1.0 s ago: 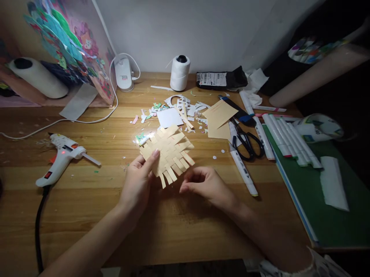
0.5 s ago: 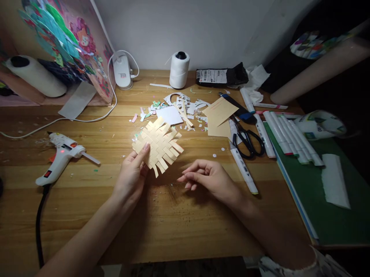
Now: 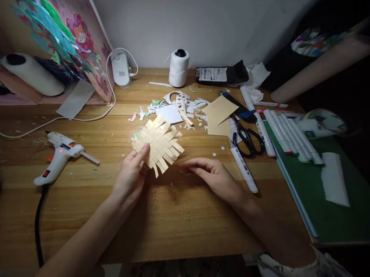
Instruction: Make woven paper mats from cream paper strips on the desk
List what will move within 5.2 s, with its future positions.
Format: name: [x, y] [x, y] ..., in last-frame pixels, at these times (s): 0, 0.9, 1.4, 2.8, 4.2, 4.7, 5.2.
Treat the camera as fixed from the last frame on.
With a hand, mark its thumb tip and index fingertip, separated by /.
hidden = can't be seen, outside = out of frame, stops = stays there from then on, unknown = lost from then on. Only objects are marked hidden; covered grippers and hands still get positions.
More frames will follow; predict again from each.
woven cream paper mat: [158, 143] [179, 159] [178, 159] [177, 156] [182, 159] [178, 159] [181, 163]
left hand: [151, 144]/[155, 141] [174, 157]/[174, 154] [173, 157]/[174, 154] [171, 156]/[171, 155] [177, 159]/[176, 155] [173, 158]/[172, 157] [176, 160]/[176, 157]
right hand: [187, 167]/[180, 165] [181, 171]/[178, 166] [181, 175]/[179, 171] [183, 173]/[182, 166] [188, 167]/[186, 161] [188, 172]/[185, 164] [188, 172]/[184, 165]

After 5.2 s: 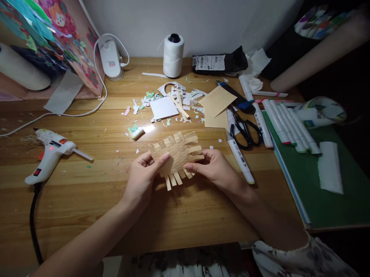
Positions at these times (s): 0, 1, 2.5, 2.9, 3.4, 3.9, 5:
woven cream paper mat: [176, 157] [176, 145] [165, 143] [180, 146] [185, 141] [181, 144] [252, 95]
left hand: [170, 154]/[171, 151] [173, 157]/[165, 161] [162, 148]/[160, 151] [167, 150]/[167, 162] [160, 151]/[166, 157] [170, 154]/[163, 163] [88, 83]/[94, 87]
right hand: [183, 166]/[180, 159] [181, 167]/[178, 152] [209, 137]/[203, 140] [189, 156]/[187, 150] [194, 152]/[200, 155] [192, 155]/[191, 151] [258, 114]/[263, 107]

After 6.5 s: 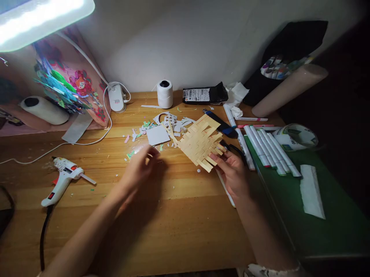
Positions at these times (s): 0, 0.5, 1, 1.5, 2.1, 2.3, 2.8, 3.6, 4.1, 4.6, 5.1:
woven cream paper mat: [201, 142] [198, 144] [199, 145] [198, 145] [173, 178] [172, 172] [173, 186] [175, 188] [177, 177] [178, 179] [175, 175]
left hand: [157, 157]/[158, 158] [134, 137]/[138, 134] [172, 185]/[176, 188] [170, 180]/[170, 184] [160, 164]/[172, 174] [161, 169]/[169, 174] [169, 174]/[166, 174] [123, 153]/[123, 148] [173, 175]/[171, 170] [178, 180]/[176, 181] [175, 178]/[174, 179]
right hand: [210, 154]/[211, 145] [207, 156]/[208, 146] [207, 157]/[209, 147] [207, 158]/[209, 147] [197, 182]/[184, 180] [206, 169]/[197, 163] [183, 177]/[188, 180] [184, 178]/[188, 181] [188, 169]/[188, 171] [188, 170]/[188, 174] [196, 161]/[191, 168]

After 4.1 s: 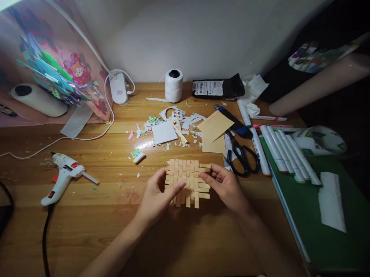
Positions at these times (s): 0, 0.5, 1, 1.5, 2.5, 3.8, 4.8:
left hand: [183, 180]/[180, 172] [188, 185]/[185, 185] [185, 182]/[182, 182] [191, 188]/[191, 187] [185, 183]/[183, 184] stops
right hand: [199, 173]/[198, 175] [199, 173]/[198, 177] [209, 165]/[202, 171] [194, 177]/[192, 176] [203, 172]/[199, 173] [211, 166]/[207, 168] [220, 160]/[216, 162]

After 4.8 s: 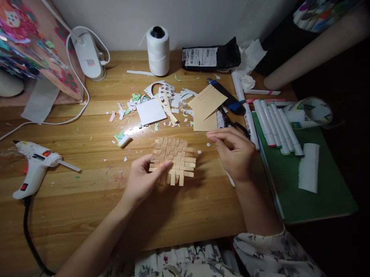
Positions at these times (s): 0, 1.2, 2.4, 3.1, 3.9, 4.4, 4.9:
woven cream paper mat: [172, 160] [174, 165] [167, 161] [174, 171] [165, 173] [166, 167] [164, 171]
left hand: [173, 163]/[170, 165] [174, 165]/[171, 152] [166, 159]/[166, 150] [172, 170]/[174, 163] [163, 167]/[167, 163] [163, 166]/[165, 165] [162, 163]/[156, 171]
right hand: [210, 137]/[206, 139] [185, 157]/[185, 155] [151, 129]/[155, 126] [124, 113]/[121, 115] [149, 156]/[150, 159] [148, 131]/[150, 135] [155, 152]/[157, 156]

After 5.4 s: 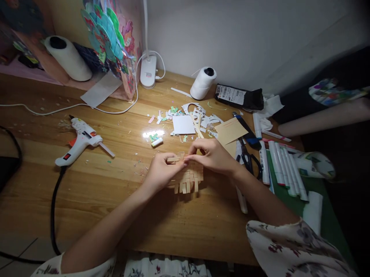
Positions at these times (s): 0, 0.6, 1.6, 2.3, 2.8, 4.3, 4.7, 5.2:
woven cream paper mat: [186, 172] [182, 170] [186, 174] [188, 175] [186, 172] [190, 172] [190, 172] [178, 161]
left hand: [191, 162]/[181, 169] [187, 161]/[180, 164] [190, 164]/[180, 173] [192, 165]/[186, 168] [191, 163]/[185, 167] [190, 158]/[195, 156] [190, 159]/[192, 162] [181, 149]/[180, 149]
right hand: [186, 158]/[190, 159] [187, 151]/[189, 156] [184, 156]/[183, 159] [203, 139]/[202, 142] [190, 154]/[188, 156] [200, 153]/[199, 154] [209, 140]/[208, 143] [177, 124]/[178, 124]

